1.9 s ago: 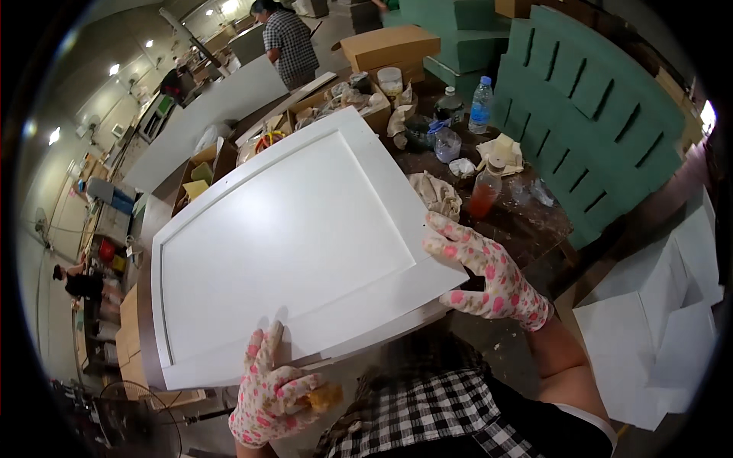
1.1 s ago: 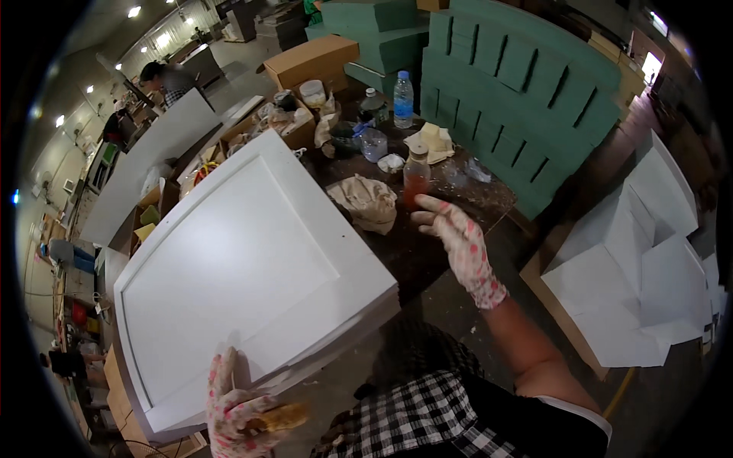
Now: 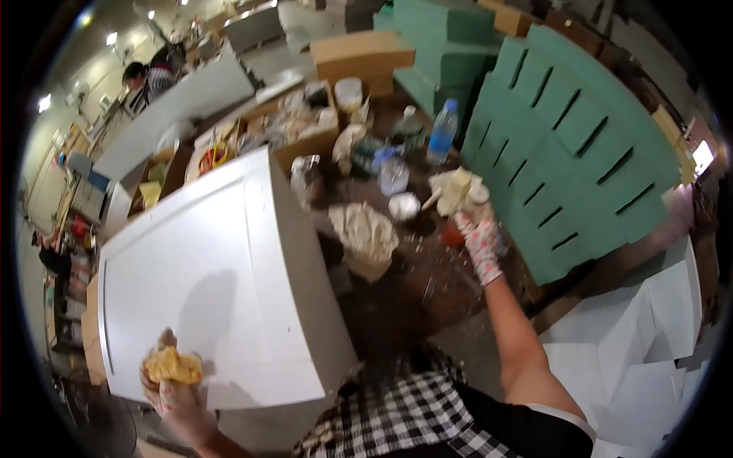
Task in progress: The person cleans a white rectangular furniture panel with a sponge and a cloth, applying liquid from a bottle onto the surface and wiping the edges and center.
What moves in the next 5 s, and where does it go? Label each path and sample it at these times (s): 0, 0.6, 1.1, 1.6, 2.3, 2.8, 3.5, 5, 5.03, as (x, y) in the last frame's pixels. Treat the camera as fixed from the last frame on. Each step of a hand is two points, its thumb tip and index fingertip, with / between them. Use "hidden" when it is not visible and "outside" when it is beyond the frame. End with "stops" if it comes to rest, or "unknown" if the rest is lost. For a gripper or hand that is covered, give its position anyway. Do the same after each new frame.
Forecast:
white furniture panel: (189, 292) (189, 292) (189, 292) (189, 292) (180, 296) (182, 301) (191, 290) (201, 279) (201, 279)
yellow sponge-like piece: (174, 366) (177, 375) (189, 384) (271, 438) (279, 432) (275, 433) (278, 425) (241, 456) (241, 454)
gray sanding block: (339, 279) (361, 265) (386, 248) (305, 347) (278, 232) (290, 249) (266, 132) (296, 417) (293, 416)
left hand: (163, 383)/(155, 345) (169, 388)/(158, 350) (186, 405)/(176, 354) (282, 449)/(276, 423) (284, 431)/(277, 409) (282, 436)/(274, 412) (284, 421)/(275, 405) outside/(237, 446) (247, 457)/(237, 442)
right hand: (458, 216)/(475, 198) (348, 296)/(332, 264) (390, 273)/(392, 219) (331, 358)/(304, 308) (283, 227)/(258, 207) (291, 241)/(266, 212) (271, 145)/(261, 127) (283, 403)/(263, 382) (282, 403)/(264, 383)

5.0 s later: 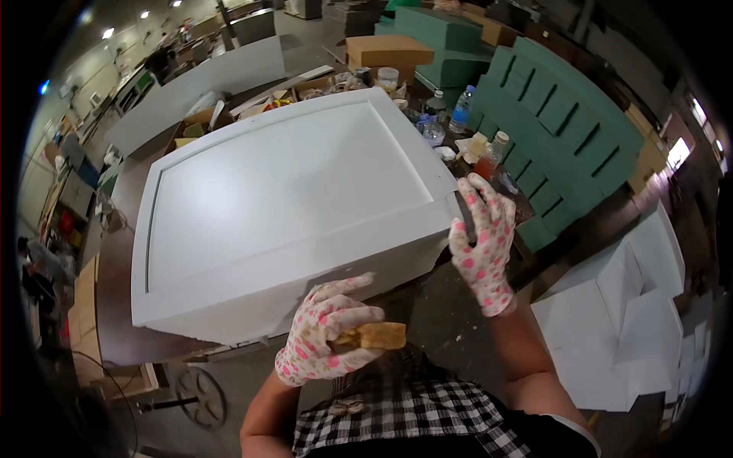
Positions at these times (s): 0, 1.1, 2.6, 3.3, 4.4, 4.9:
white furniture panel: (286, 200) (286, 200) (286, 200) (286, 200) (273, 215) (291, 208)
yellow sponge-like piece: (376, 335) hidden (215, 358) (218, 360) (208, 359) (220, 354)
gray sanding block: (464, 216) hidden (149, 268) hidden hidden hidden
left hand: (378, 345)/(379, 309) (239, 386)/(240, 365) (221, 370)/(206, 342) (219, 368)/(206, 342) (208, 370)/(198, 341) (177, 361)/(168, 334)
right hand: (429, 240)/(428, 203) (162, 337)/(140, 310) (151, 264)/(139, 265) (168, 151)/(169, 147) (231, 128)/(229, 121) (366, 96)/(362, 91)

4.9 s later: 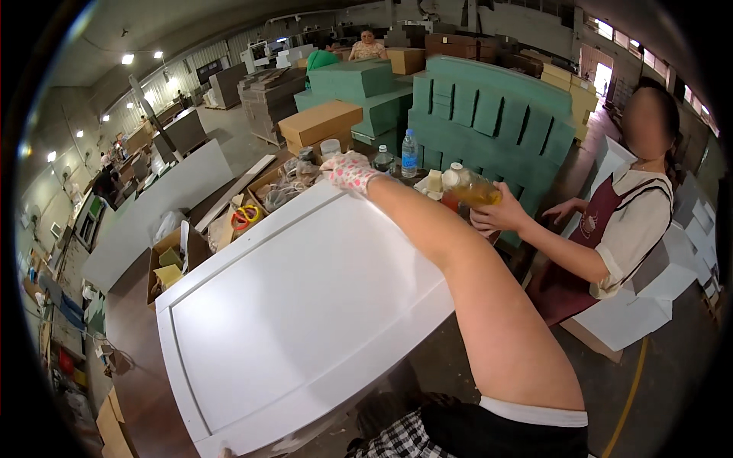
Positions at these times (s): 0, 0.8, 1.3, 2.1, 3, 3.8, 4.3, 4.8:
white furniture panel: (304, 309) (334, 295) (331, 293) (327, 297) (313, 295) (318, 300) (344, 260) (352, 250)
yellow sponge-like piece: outside (343, 443) (354, 431) (348, 440) (359, 441) (370, 431) (404, 405) (392, 331)
gray sanding block: hidden (422, 226) hidden hidden hidden hidden (433, 271) (433, 271)
bottle of amber liquid: (472, 188) (472, 188) (472, 188) (472, 188) (448, 207) (435, 197) (418, 156) (386, 137)
left hand: outside (342, 453)/(323, 425) (352, 439)/(340, 411) (337, 434)/(329, 421) (359, 442)/(342, 426) (365, 438)/(353, 412) (400, 415)/(363, 393) (403, 334)/(353, 332)
right hand: (327, 179)/(321, 175) (415, 232)/(412, 215) (432, 282)/(433, 264) (430, 283)/(432, 264) (449, 194)/(450, 179) (439, 171)/(439, 160) (402, 144)/(400, 137) (367, 129)/(367, 122)

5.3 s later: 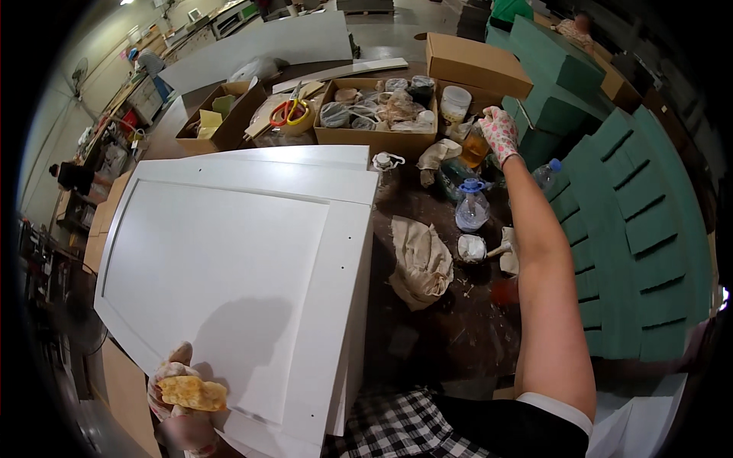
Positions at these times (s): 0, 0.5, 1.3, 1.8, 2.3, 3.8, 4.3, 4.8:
white furniture panel: (218, 281) (212, 288) (158, 310) (160, 291) (187, 307) (195, 273) (194, 276) (190, 279)
yellow sponge-like piece: (192, 393) (202, 394) (171, 421) (174, 389) (179, 397) (235, 443) (245, 445) (244, 441)
gray sanding block: (402, 341) (402, 341) hidden hidden hidden (359, 141) (321, 208) (291, 296)
bottle of amber liquid: (476, 143) (464, 153) stops
left hand: (180, 409)/(175, 359) (194, 412)/(188, 365) (178, 424)/(167, 408) (179, 397)/(175, 379) (187, 405)/(179, 387) (239, 438)/(251, 434) (242, 442)/(258, 435) (241, 441)/(256, 429)
right hand: (480, 119)/(486, 112) (477, 125)/(486, 111) (270, 393)/(260, 356) (279, 426)/(301, 392) (434, 431)/(429, 385) (369, 149)/(364, 124) (347, 224)/(324, 196) (336, 288)/(302, 273)

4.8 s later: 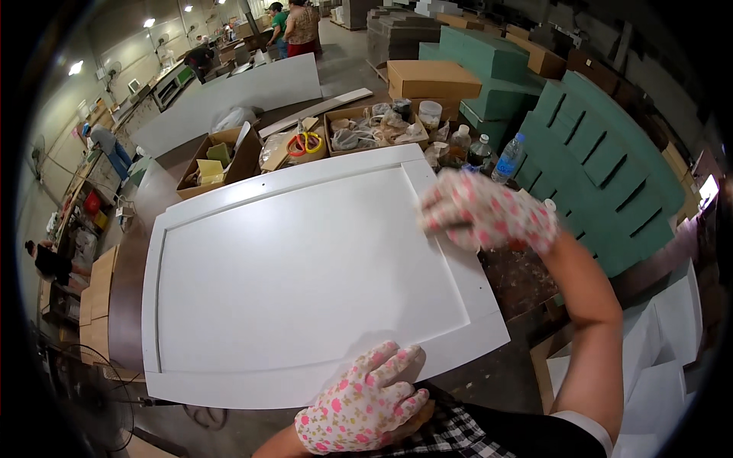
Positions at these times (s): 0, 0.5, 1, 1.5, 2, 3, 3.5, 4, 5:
white furniture panel: (307, 275) (305, 269) (312, 267) (301, 273) (289, 274) (282, 279) (289, 277) (256, 288) (256, 288)
yellow sponge-like piece: (417, 417) (418, 412) (417, 410) (422, 408) outside outside (152, 452) (188, 441) (181, 447)
gray sanding block: (449, 226) (468, 269) (471, 281) (470, 319) (476, 306) (395, 333) (394, 335) (199, 377) (284, 368)
left hand: (412, 420)/(425, 393) (417, 419)/(422, 392) (413, 419)/(420, 393) (418, 417)/(425, 388) outside outside (150, 440)/(145, 440) (186, 447)/(190, 429) (190, 454)/(186, 437)
right hand: (455, 228)/(431, 225) (468, 264)/(440, 259) (471, 284)/(445, 277) (479, 329)/(461, 294) (492, 321)/(475, 280) (403, 349)/(406, 297) (398, 353)/(408, 296) (201, 387)/(192, 353) (295, 377)/(283, 348)

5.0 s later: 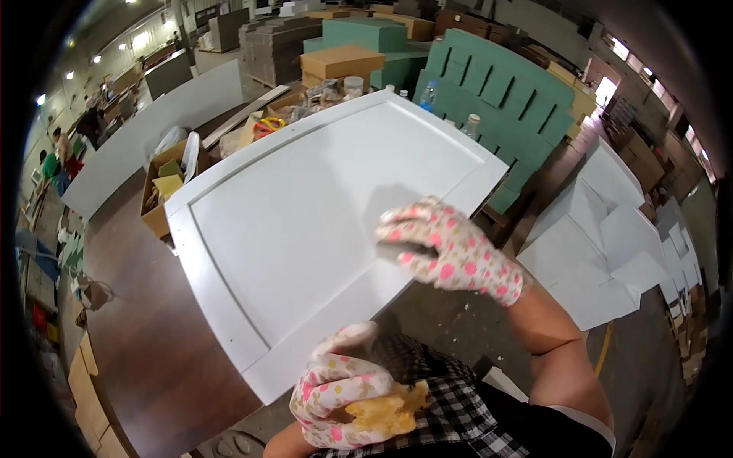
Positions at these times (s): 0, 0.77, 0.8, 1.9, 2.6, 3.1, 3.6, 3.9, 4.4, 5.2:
white furniture panel: (326, 218) (352, 209) (347, 213) (357, 218) (344, 217) (338, 206) stops
yellow sponge-like piece: (387, 410) (425, 343) (424, 344) (420, 359) (401, 357) (392, 371) (518, 245) (527, 224) (520, 218) (506, 174)
gray sanding block: (405, 250) (484, 192) (472, 199) (207, 250) (208, 163) (543, 126) (481, 196) (452, 187) (460, 162) hidden
crumpled beige cloth: hidden hidden hidden hidden hidden hidden (440, 157) (440, 157) (440, 157) (419, 167)
left hand: (397, 413)/(392, 375) (425, 375)/(410, 328) (429, 371)/(421, 323) (422, 373)/(411, 330) (410, 370)/(388, 328) (413, 386)/(387, 340) (529, 244)/(497, 238) (537, 214)/(504, 223) (525, 208)/(501, 218) (516, 170)/(486, 170)
right hand: (420, 250)/(399, 229) (479, 193)/(465, 173) (474, 204)/(458, 184) (216, 268)/(193, 271) (209, 172)/(194, 162) (543, 125)/(542, 109) (476, 196)/(479, 188) (453, 194)/(451, 180) (483, 177)/(472, 165) (433, 175)/(430, 163)

